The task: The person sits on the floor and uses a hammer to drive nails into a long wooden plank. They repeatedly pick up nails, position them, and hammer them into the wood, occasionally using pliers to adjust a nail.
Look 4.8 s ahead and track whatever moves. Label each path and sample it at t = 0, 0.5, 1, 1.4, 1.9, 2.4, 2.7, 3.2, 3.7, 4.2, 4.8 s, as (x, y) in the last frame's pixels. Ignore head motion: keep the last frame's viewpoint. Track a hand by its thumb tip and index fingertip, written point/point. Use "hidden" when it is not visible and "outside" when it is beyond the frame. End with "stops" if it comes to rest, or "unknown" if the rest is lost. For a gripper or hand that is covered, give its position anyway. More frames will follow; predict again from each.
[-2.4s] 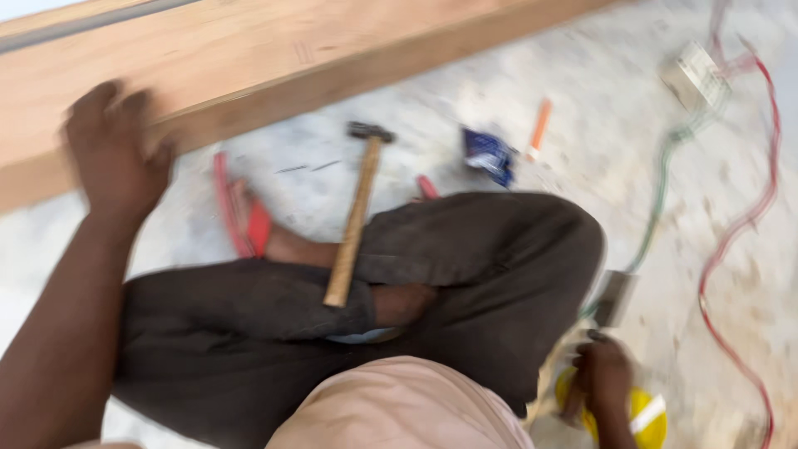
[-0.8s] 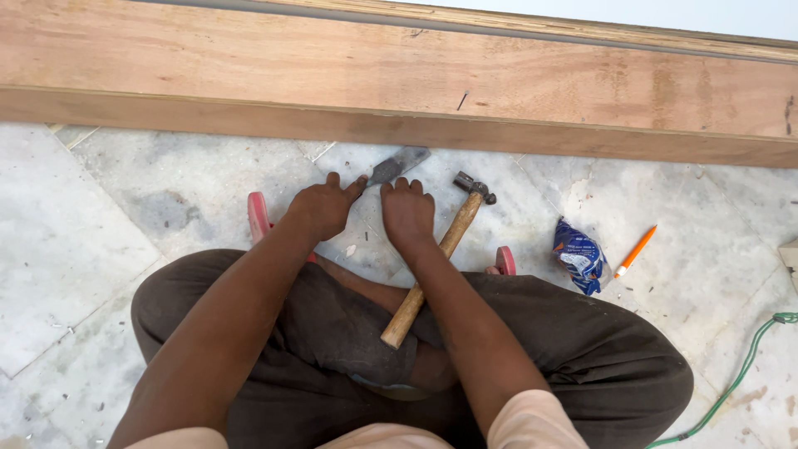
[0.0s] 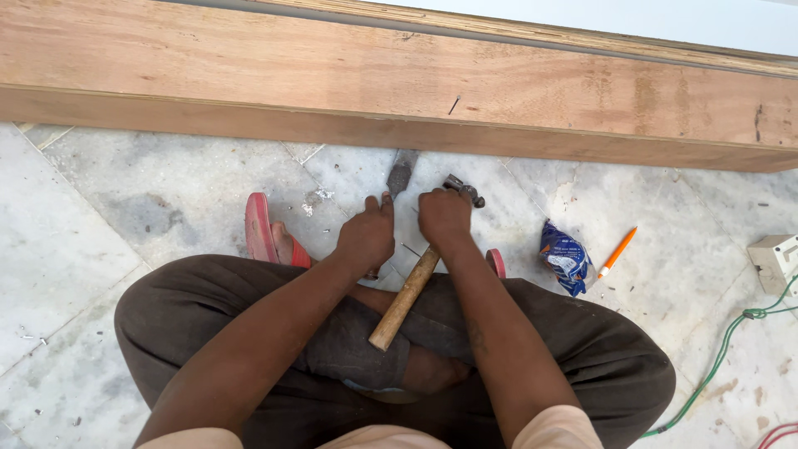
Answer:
ball-peen hammer with wooden handle: (426, 264) (426, 264) (441, 254) (456, 244) (503, 175) (490, 190) (502, 216) (487, 243) (448, 219) stops
left hand: (383, 233)/(384, 193) (407, 243)/(393, 213) (408, 237)/(399, 210) (401, 196)/(390, 176) (363, 61)/(345, 14) (366, 63)/(348, 17) (358, 63)/(338, 19) (376, 136)/(372, 57) (363, 131)/(376, 58) (367, 131)/(382, 63) (370, 130)/(384, 64)
right hand: (432, 212)/(430, 211) (439, 212)/(449, 198) (459, 212)/(486, 204) (461, 207)/(457, 214) (484, 152)/(516, 114) (472, 161)/(496, 126) (492, 164)/(488, 170) (492, 211)/(493, 210) (374, 240)/(399, 213) (374, 240)/(397, 228) (395, 209)/(413, 213)

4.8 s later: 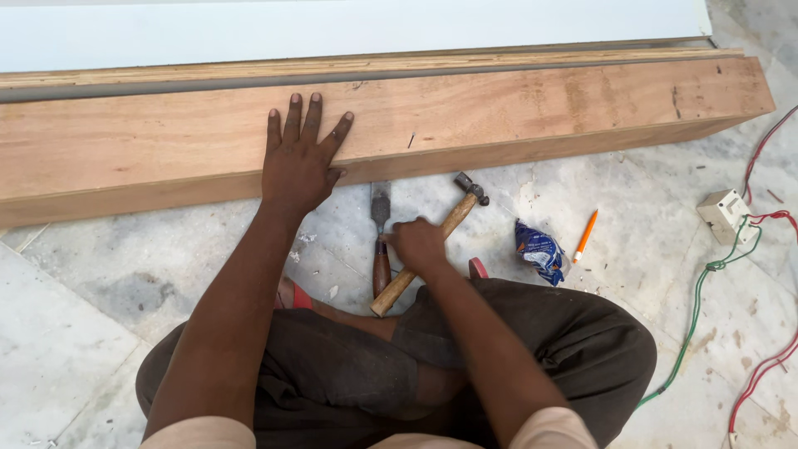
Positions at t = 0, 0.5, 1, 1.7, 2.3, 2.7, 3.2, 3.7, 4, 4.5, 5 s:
ball-peen hammer with wooden handle: (434, 241) (434, 241) (478, 233) (474, 227) (520, 235) (463, 231) (452, 212) (503, 160) (452, 211) (458, 215) (547, 186)
thin steel nail: hidden hidden (443, 232) (442, 198) stops
left hand: (347, 173)/(351, 113) (351, 172)/(355, 113) (349, 170)/(350, 112) (384, 157)/(358, 98) (377, 163)/(358, 93) (377, 166)/(354, 89) (374, 169)/(352, 92) (374, 165)/(349, 85) (374, 164)/(347, 84) (378, 166)/(353, 90) (378, 166)/(352, 91)
right hand: (381, 239)/(398, 239) (426, 251)/(429, 240) (451, 223)/(469, 210) (475, 219)/(503, 218) (503, 228)/(511, 216) (455, 260)/(457, 259) (449, 252)/(456, 253) (495, 239)/(497, 237) (447, 239)/(466, 249) (449, 235)/(467, 242) (531, 235)/(549, 225)

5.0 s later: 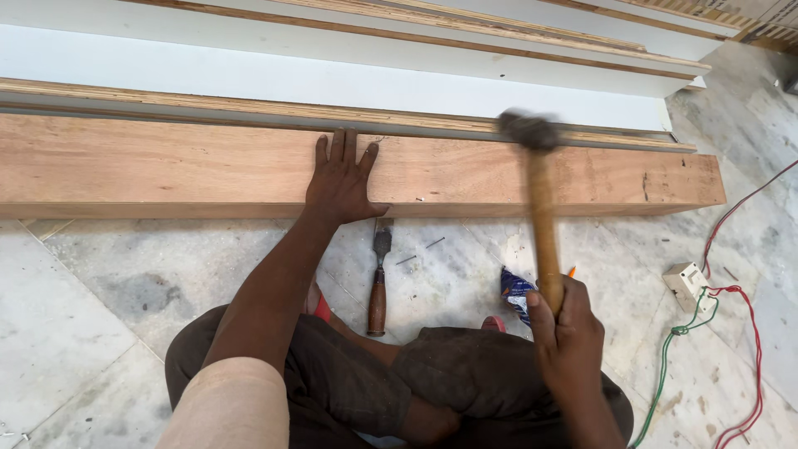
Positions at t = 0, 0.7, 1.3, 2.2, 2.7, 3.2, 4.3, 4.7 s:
ball-peen hammer with wooden handle: (546, 249) (468, 305) (433, 305) (408, 315) stops
red-handled pincers: hidden hidden hidden hidden hidden hidden (637, 314) (485, 211)
right hand: (532, 291)/(547, 283) (476, 325)/(495, 318) (460, 329)/(469, 311) (415, 356)/(411, 329) outside/(586, 448) (545, 444)/(545, 435) (640, 362)/(646, 348) (505, 241)/(493, 230)

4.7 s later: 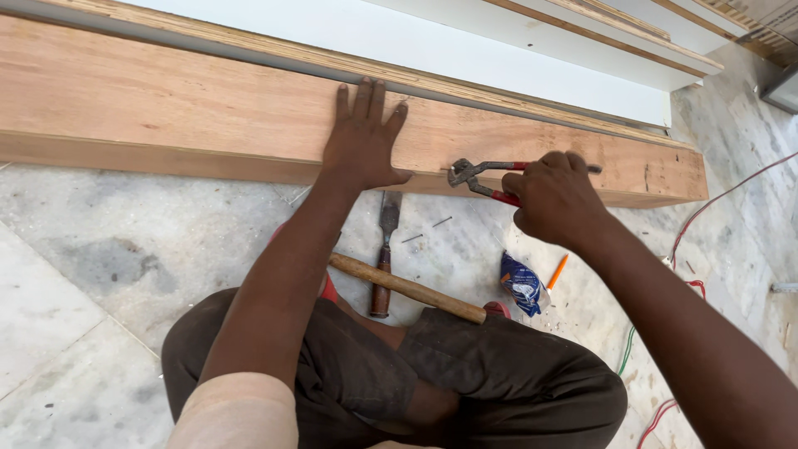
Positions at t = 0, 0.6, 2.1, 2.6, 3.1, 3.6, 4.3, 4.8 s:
red-handled pincers: (511, 180) (492, 171) (546, 254) (521, 276) (544, 263) (523, 273) (494, 248) (502, 250)
thin steel nail: (445, 168) (439, 174) (510, 224) (459, 258) hidden hidden hidden hidden
left hand: (408, 178)/(401, 103) (407, 182)/(398, 108) (412, 186)/(413, 109) (450, 240)/(462, 241) (332, 185)/(336, 185) (165, 249)/(156, 243) (157, 309)/(172, 313) outside
right hand: (530, 214)/(517, 200) (516, 195)/(503, 184) (539, 276)/(551, 251) (526, 298)/(528, 273) (530, 286)/(535, 273) (519, 294)/(524, 281) (477, 245)/(484, 236) unknown

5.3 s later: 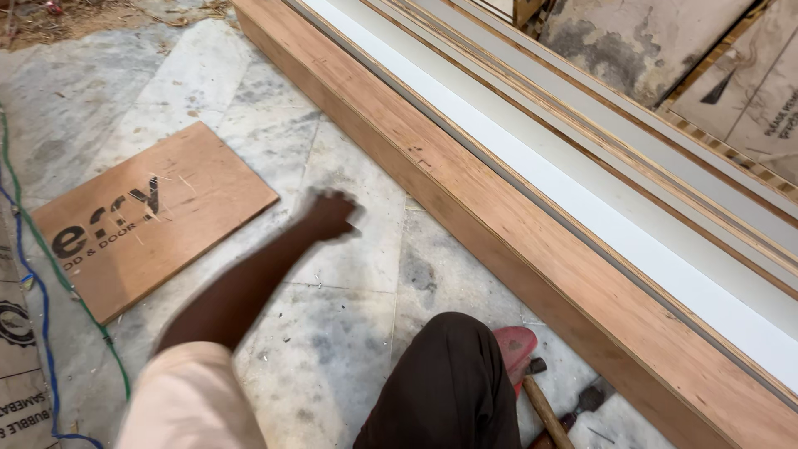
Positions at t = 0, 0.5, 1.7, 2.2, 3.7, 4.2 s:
ball-peen hammer with wooden handle: (547, 415) (547, 415) (547, 415) (570, 432) outside outside
thin steel nail: (601, 437) hidden hidden (666, 345) stops
left hand: (362, 240)/(365, 220) (582, 340)/(605, 310) (621, 404)/(623, 399) (673, 345)/(670, 343) stops
right hand: (636, 428)/(649, 437) outside outside outside outside outside

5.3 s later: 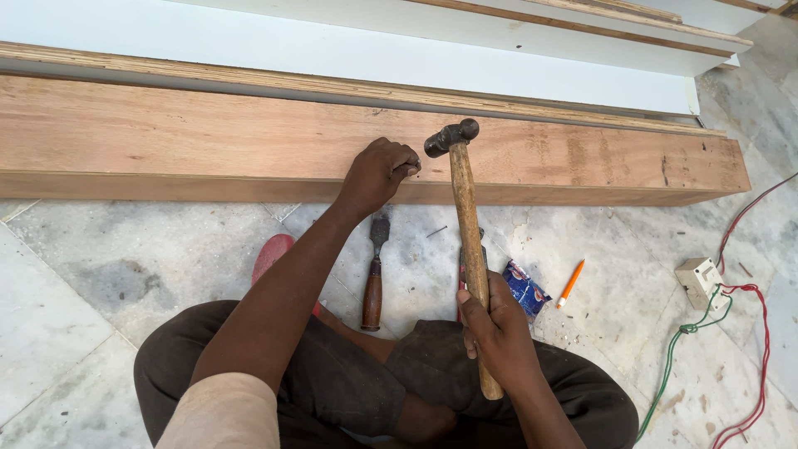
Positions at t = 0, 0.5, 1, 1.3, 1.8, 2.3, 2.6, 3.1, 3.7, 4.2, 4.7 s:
ball-peen hammer with wooden handle: (470, 247) (473, 244) (477, 246) (473, 248) (477, 254) (482, 247) (503, 166) (446, 142) (473, 129) (474, 218) (451, 249)
long plywood plank: (377, 155) (377, 155) (377, 155) (377, 155) (377, 155) (377, 155) (377, 155) (372, 165) (391, 159) (403, 161) (370, 157)
left hand: (414, 168)/(414, 167) (415, 167)/(412, 168) (416, 171)/(413, 170) (416, 172)/(413, 170) (416, 173)/(414, 171) (413, 174)/(412, 174) (400, 173)/(415, 155) (387, 180)/(400, 155) (335, 110)/(311, 107) (301, 116)/(289, 121) (320, 110)/(302, 117)
right hand: (463, 294)/(459, 283) (463, 290)/(461, 281) (472, 286)/(473, 286) (470, 281)/(474, 293) (471, 284)/(474, 295) (475, 281)/(483, 296) (488, 209)/(494, 206) (445, 178)/(466, 149) (465, 180)/(475, 164) (465, 264)/(467, 260) (444, 293)/(452, 287)

